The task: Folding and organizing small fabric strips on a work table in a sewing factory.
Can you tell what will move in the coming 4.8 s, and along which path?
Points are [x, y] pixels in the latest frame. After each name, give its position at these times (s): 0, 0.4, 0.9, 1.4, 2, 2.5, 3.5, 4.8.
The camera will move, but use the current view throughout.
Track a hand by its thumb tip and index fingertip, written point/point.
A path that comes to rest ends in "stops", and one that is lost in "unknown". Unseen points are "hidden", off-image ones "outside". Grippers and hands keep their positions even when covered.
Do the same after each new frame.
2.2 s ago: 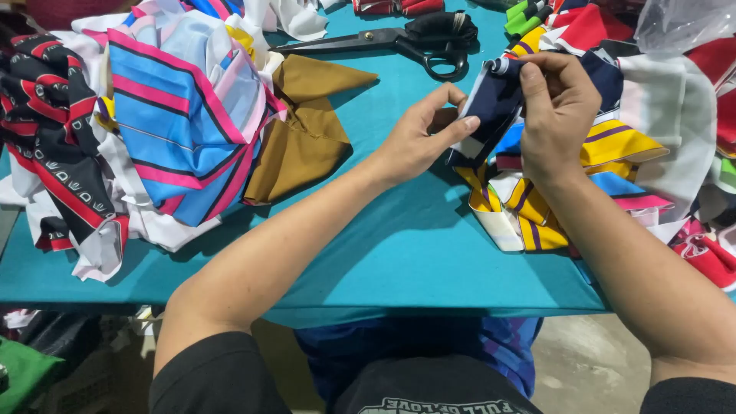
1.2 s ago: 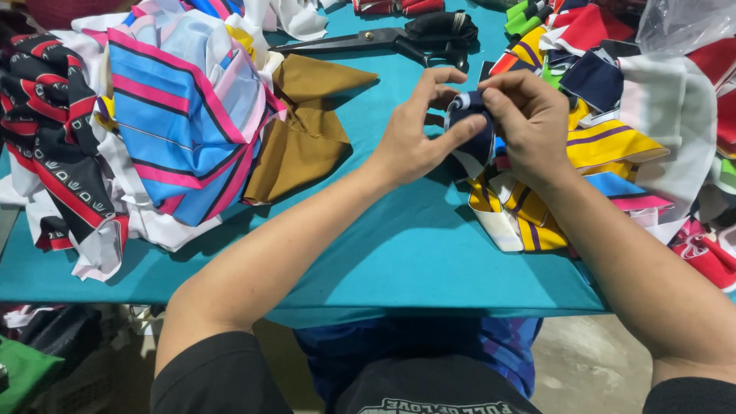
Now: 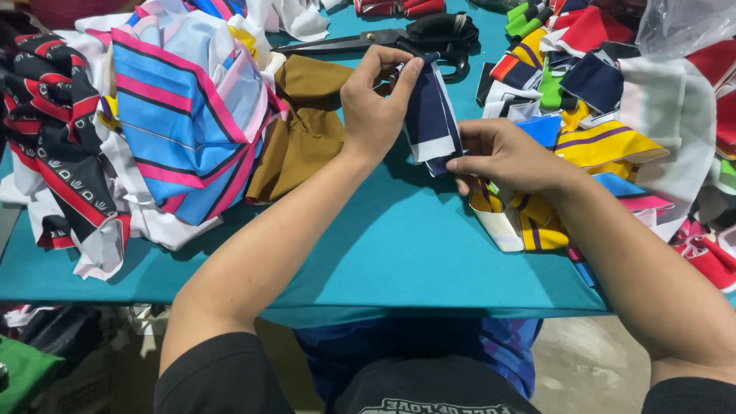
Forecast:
navy fabric strip with white edges: [429, 112] [434, 106] [452, 120] [456, 117] [454, 130] [458, 126] [451, 136] [461, 124]
left hand: [416, 64]/[410, 65] [433, 76]/[429, 73] [455, 103]/[453, 95] [453, 106]/[458, 93] [444, 106]/[447, 97] [448, 110]/[446, 101] [444, 110]/[451, 101] [473, 135]/[477, 89]
right hand: [450, 166]/[431, 151] [481, 100]/[481, 109] [473, 105]/[464, 92] [471, 105]/[473, 94] [465, 117]/[459, 102] [446, 144]/[445, 113] [462, 120]/[464, 107] [474, 97]/[476, 83]

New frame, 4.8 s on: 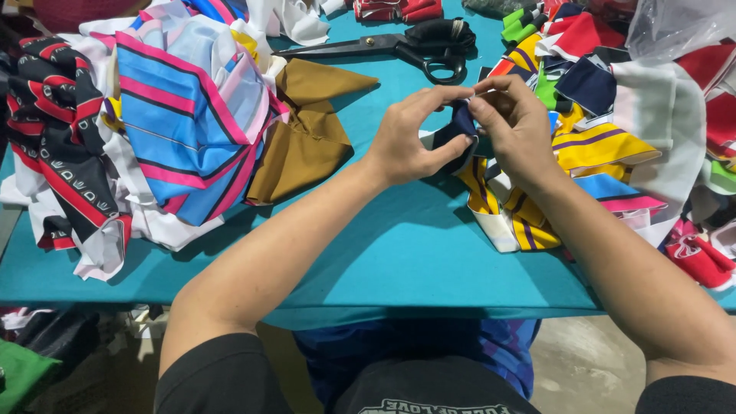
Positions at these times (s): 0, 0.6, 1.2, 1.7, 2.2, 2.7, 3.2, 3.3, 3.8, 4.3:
navy fabric strip with white edges: [459, 127] [464, 134] [458, 130] [453, 129] [439, 135] [446, 151] [446, 162] [445, 162] [444, 152] [445, 155]
left hand: [471, 138]/[474, 93] [461, 111]/[463, 91] [452, 110]/[440, 106] [448, 108]/[455, 96] [427, 91]/[429, 91] [450, 114]/[458, 107] [464, 127]/[466, 119] [460, 124]/[462, 116] [447, 114]/[453, 108] [449, 114]/[457, 110]
right hand: [472, 100]/[473, 87] [474, 104]/[483, 91] [464, 115]/[470, 93] [447, 136]/[453, 122] [434, 165]/[432, 157] [470, 104]/[471, 94] [453, 128]/[450, 76] [452, 132]/[450, 77] [452, 125]/[452, 101] [455, 121]/[454, 103]

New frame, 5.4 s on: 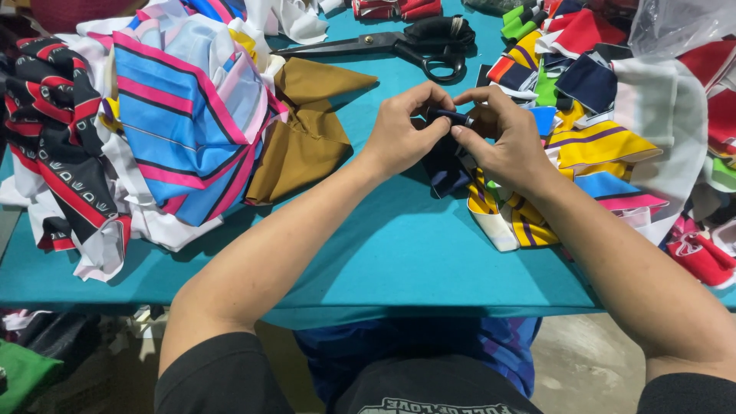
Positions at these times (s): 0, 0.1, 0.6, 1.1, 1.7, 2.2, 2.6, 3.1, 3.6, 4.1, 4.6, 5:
right hand: [454, 128]/[452, 99] [456, 129]/[454, 101] [454, 126]/[453, 100] [454, 129]/[453, 100] [456, 134]/[453, 101] [459, 131]/[454, 100] [459, 132]/[454, 101] [460, 132]/[454, 102] [460, 134]/[453, 101] [462, 133]/[452, 101] [468, 108]/[458, 109] [459, 138]/[450, 108]

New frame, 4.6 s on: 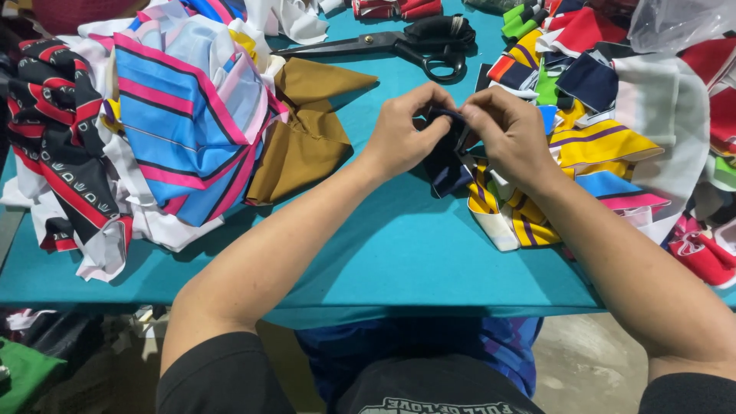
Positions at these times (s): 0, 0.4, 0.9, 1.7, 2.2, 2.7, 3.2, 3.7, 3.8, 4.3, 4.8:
right hand: [468, 107]/[458, 108] [459, 138]/[450, 108] [460, 136]/[450, 106] [461, 107]/[450, 115] [455, 125]/[452, 114] [456, 134]/[452, 113] [445, 143]/[454, 111] [468, 115]/[463, 103] [472, 109]/[466, 96] [469, 121]/[460, 106] [470, 118]/[461, 109]

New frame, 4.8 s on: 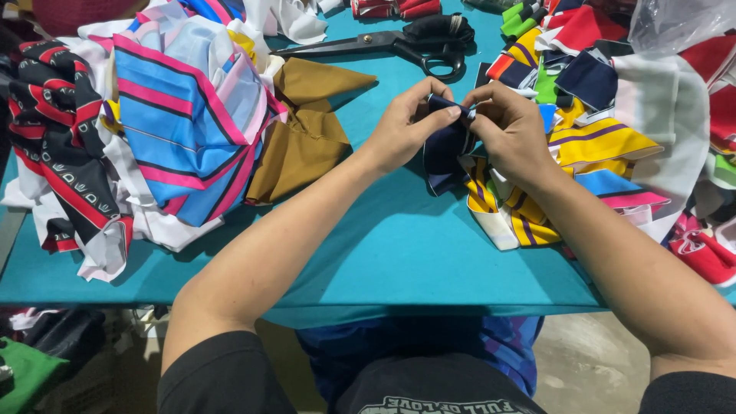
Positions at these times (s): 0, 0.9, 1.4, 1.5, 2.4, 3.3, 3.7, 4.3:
right hand: [469, 117]/[461, 108] [453, 115]/[458, 98] [452, 132]/[457, 104] [451, 131]/[458, 104] [473, 98]/[463, 110] [463, 126]/[458, 107] [463, 123]/[459, 106] [455, 127]/[457, 106]

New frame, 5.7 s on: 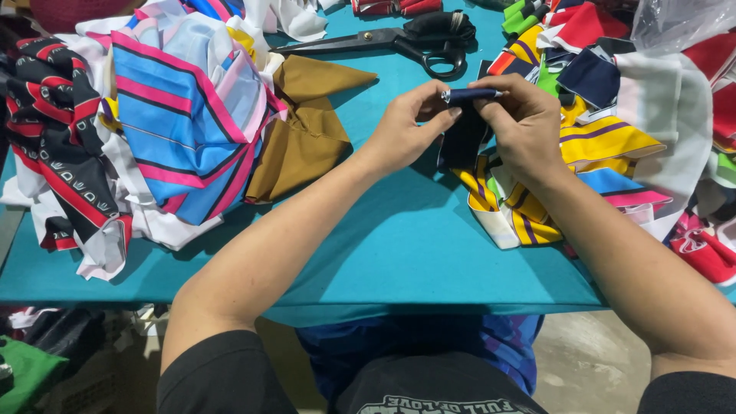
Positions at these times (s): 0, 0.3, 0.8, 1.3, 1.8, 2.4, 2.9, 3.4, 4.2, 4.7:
navy fabric strip with white edges: [466, 123] [463, 126] [457, 122] [455, 125] [450, 120] [457, 109] stops
left hand: [458, 112]/[459, 108] [449, 93]/[461, 101] [446, 106]/[445, 100] [456, 102]/[455, 102] [451, 109]/[448, 99] [454, 109]/[455, 100] [455, 107]/[459, 96] [453, 110]/[457, 97] [453, 116]/[452, 106] [454, 103]/[459, 105]
right hand: [481, 101]/[471, 86] [476, 104]/[464, 87] [473, 108]/[467, 91] [466, 108]/[465, 94] [467, 115]/[461, 95] [462, 114]/[463, 93] [469, 111]/[465, 92] [462, 120]/[464, 94] [462, 107]/[459, 100] [465, 103]/[463, 100]

